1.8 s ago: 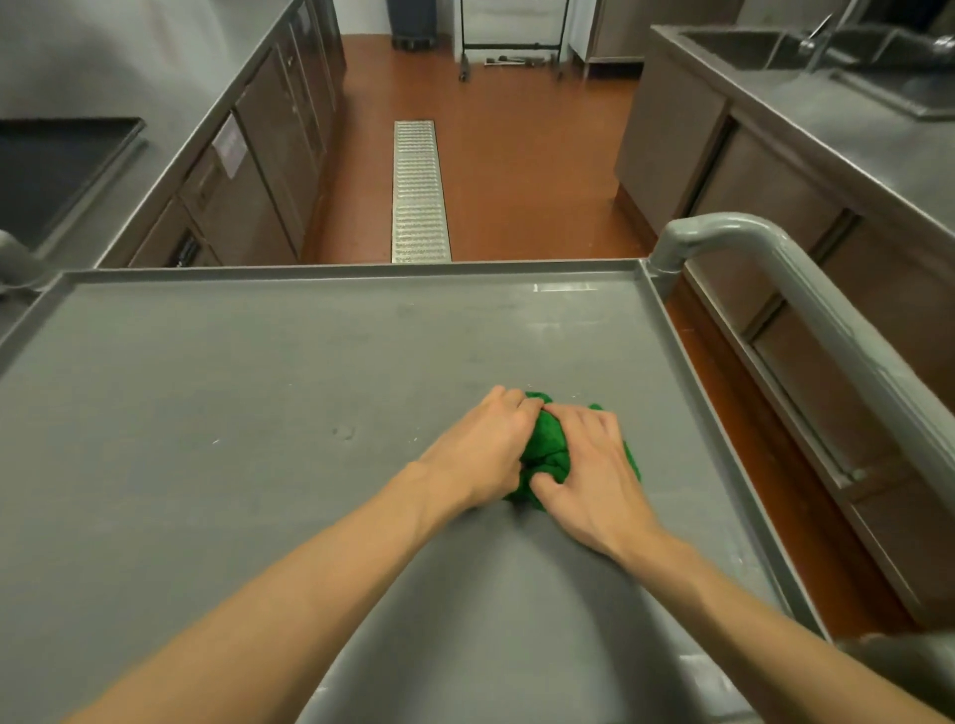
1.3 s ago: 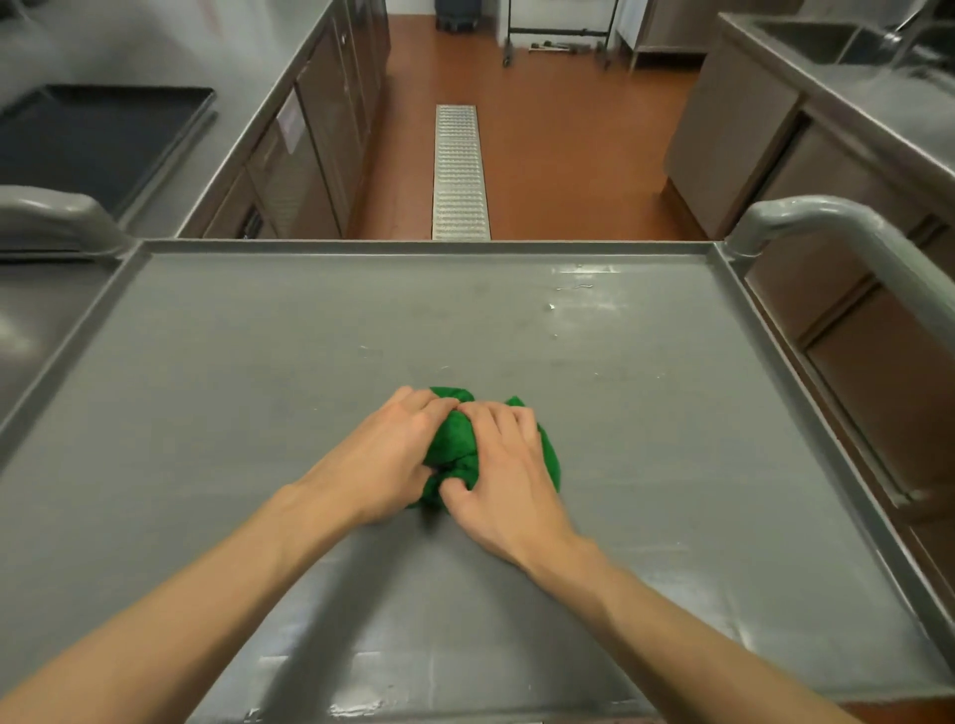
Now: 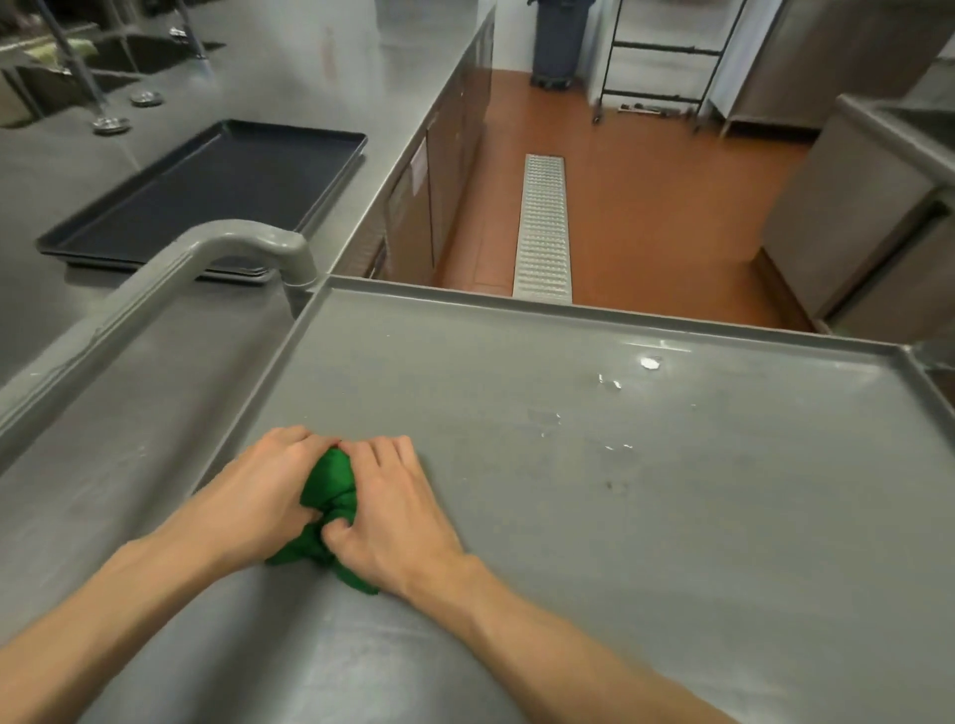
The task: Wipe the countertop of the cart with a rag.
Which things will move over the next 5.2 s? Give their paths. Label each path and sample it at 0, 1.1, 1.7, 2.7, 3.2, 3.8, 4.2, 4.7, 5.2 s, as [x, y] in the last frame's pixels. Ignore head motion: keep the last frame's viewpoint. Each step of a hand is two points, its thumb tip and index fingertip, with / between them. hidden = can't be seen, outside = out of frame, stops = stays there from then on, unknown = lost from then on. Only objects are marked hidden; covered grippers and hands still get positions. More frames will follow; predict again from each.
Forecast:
green rag: [331, 508] [903, 438] [862, 395] [481, 365] [509, 402] [549, 456] [894, 542] [905, 585] [467, 607]
left hand: [314, 506]/[345, 459] [876, 432]/[884, 394] [824, 389]/[846, 367] [442, 372]/[468, 335] unknown
right hand: [341, 516]/[349, 451] [916, 458]/[902, 397] [848, 416]/[862, 364] [474, 377]/[478, 332] unknown

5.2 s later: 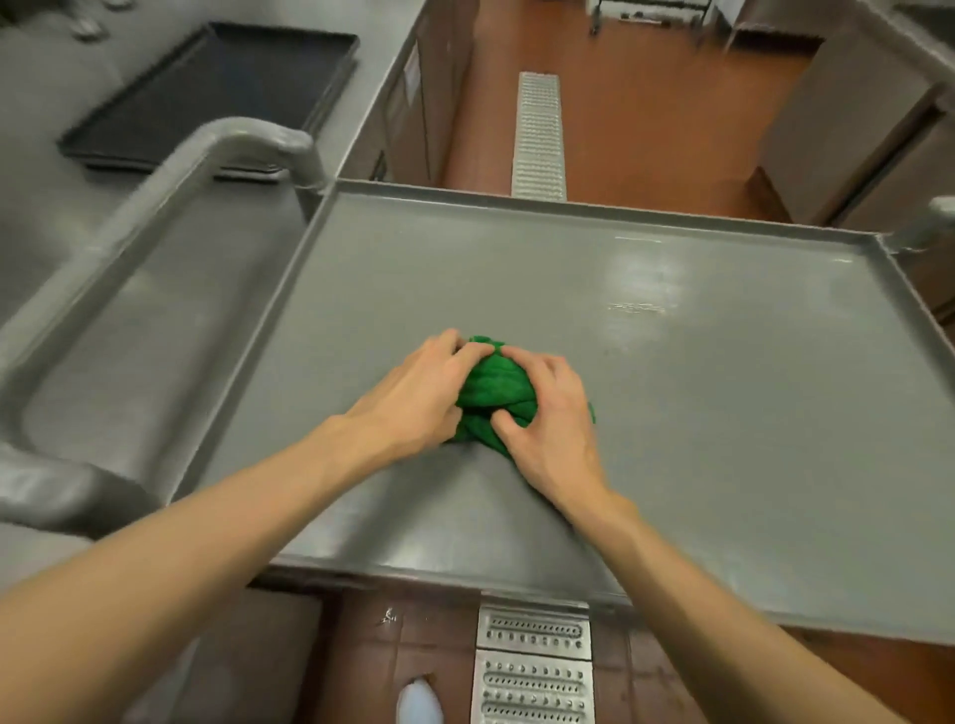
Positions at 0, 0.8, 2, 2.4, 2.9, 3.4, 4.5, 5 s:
green rag: [494, 394] [414, 517] [814, 559] [437, 524] [214, 527] [224, 565] hidden hidden
left hand: [445, 401]/[487, 345] [387, 530]/[398, 440] [715, 523]/[744, 475] [386, 518]/[412, 460] [166, 534]/[190, 469] [231, 579]/[200, 475] unknown
right hand: [499, 417]/[502, 354] [433, 525]/[414, 443] [764, 555]/[770, 476] [454, 530]/[428, 448] [258, 534]/[205, 460] [247, 544]/[217, 481] unknown

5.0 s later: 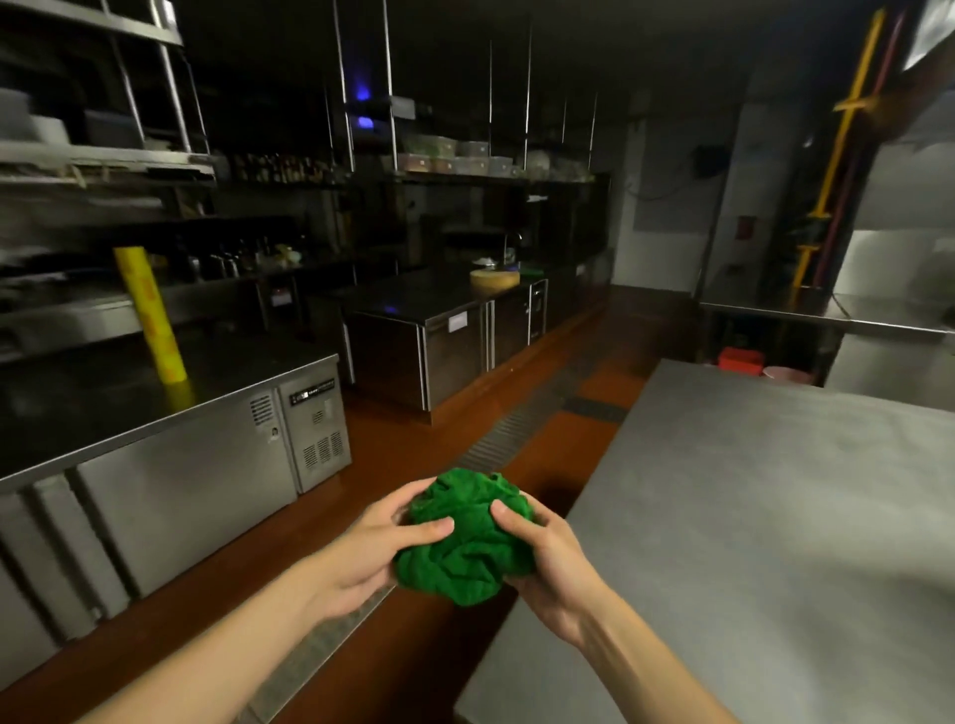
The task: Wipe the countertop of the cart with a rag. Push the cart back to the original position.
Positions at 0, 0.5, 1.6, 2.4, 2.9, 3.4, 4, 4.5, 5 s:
green rag: [464, 537] [454, 377] [686, 443] [687, 492] stops
left hand: [456, 529]/[457, 484] [443, 368]/[448, 349] [672, 422]/[698, 424] [670, 469]/[705, 475] [753, 369]/[765, 381] [661, 318]/[680, 330] [706, 640]/[729, 699] unknown
right hand: [490, 511]/[484, 495] [465, 362]/[468, 359] [682, 434]/[697, 439] [667, 483]/[700, 491] [721, 384]/[743, 396] [595, 296]/[635, 316] outside unknown

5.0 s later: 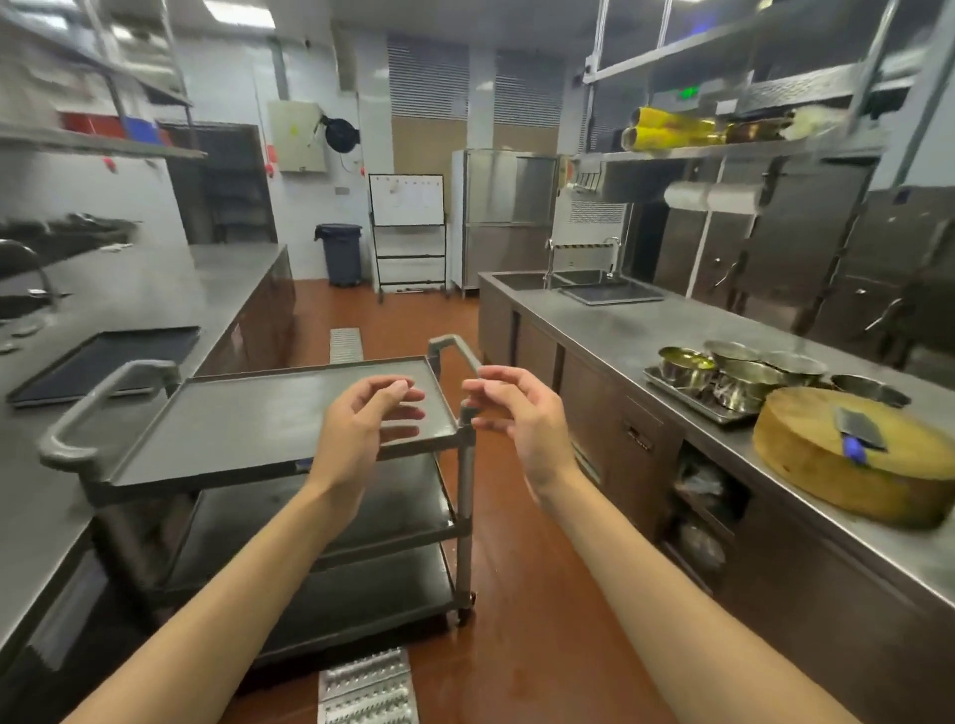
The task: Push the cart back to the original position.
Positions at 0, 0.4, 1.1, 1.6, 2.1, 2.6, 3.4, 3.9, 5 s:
gray three-shelf utility cart: [284, 421] [284, 421] [284, 421] [284, 421] [284, 421] [300, 444] [293, 450] [321, 467] [489, 462]
left hand: [398, 380]/[415, 384] [462, 284]/[472, 288] [467, 245]/[470, 247] [428, 245]/[427, 247] [423, 269]/[420, 270] [469, 349]/[474, 363] [488, 382]/[482, 390] [509, 370]/[506, 379] [529, 321]/[533, 352]
right hand: [491, 379]/[478, 373] [522, 284]/[515, 284] [496, 240]/[491, 239] [450, 240]/[444, 241] [423, 262]/[417, 264] [470, 346]/[454, 354] [469, 358]/[461, 360] [478, 352]/[468, 355] [502, 327]/[496, 344]

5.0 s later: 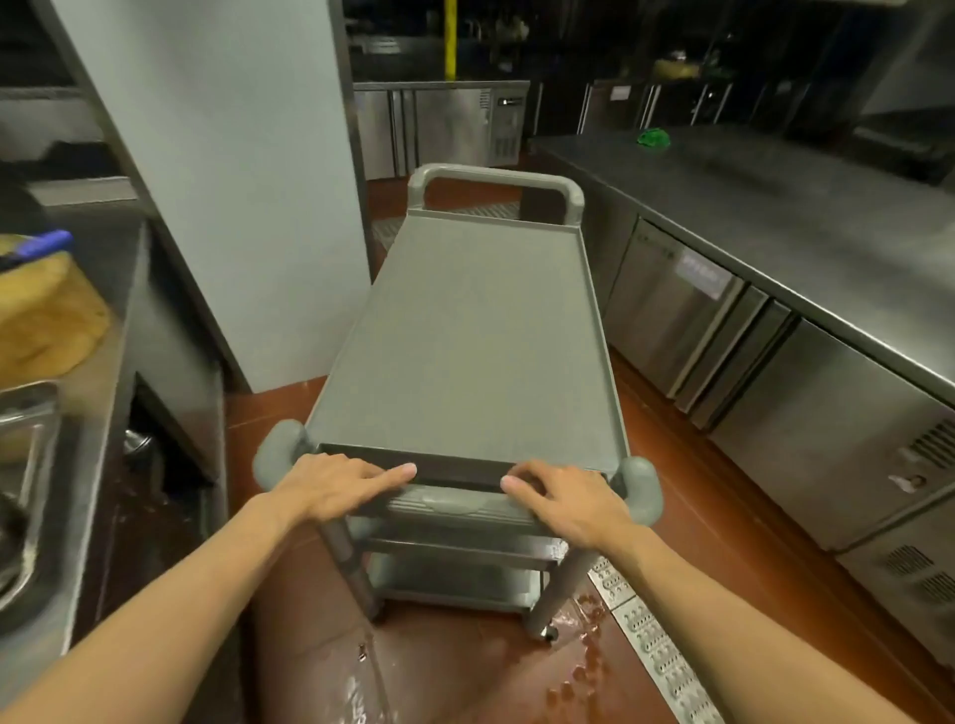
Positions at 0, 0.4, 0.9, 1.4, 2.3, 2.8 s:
gray three-shelf utility cart: [477, 325] [440, 372] [372, 409] [317, 391] [285, 306] [277, 292]
left hand: [407, 468]/[397, 484] [424, 581]/[396, 589] [372, 689]/[329, 662] [278, 635]/[258, 590] [245, 418]/[184, 399] [232, 380]/[205, 352]
right hand: [502, 479]/[508, 476] [539, 558]/[547, 552] [513, 614]/[523, 601] [437, 564]/[463, 563] [356, 393]/[357, 369] [341, 362]/[345, 342]

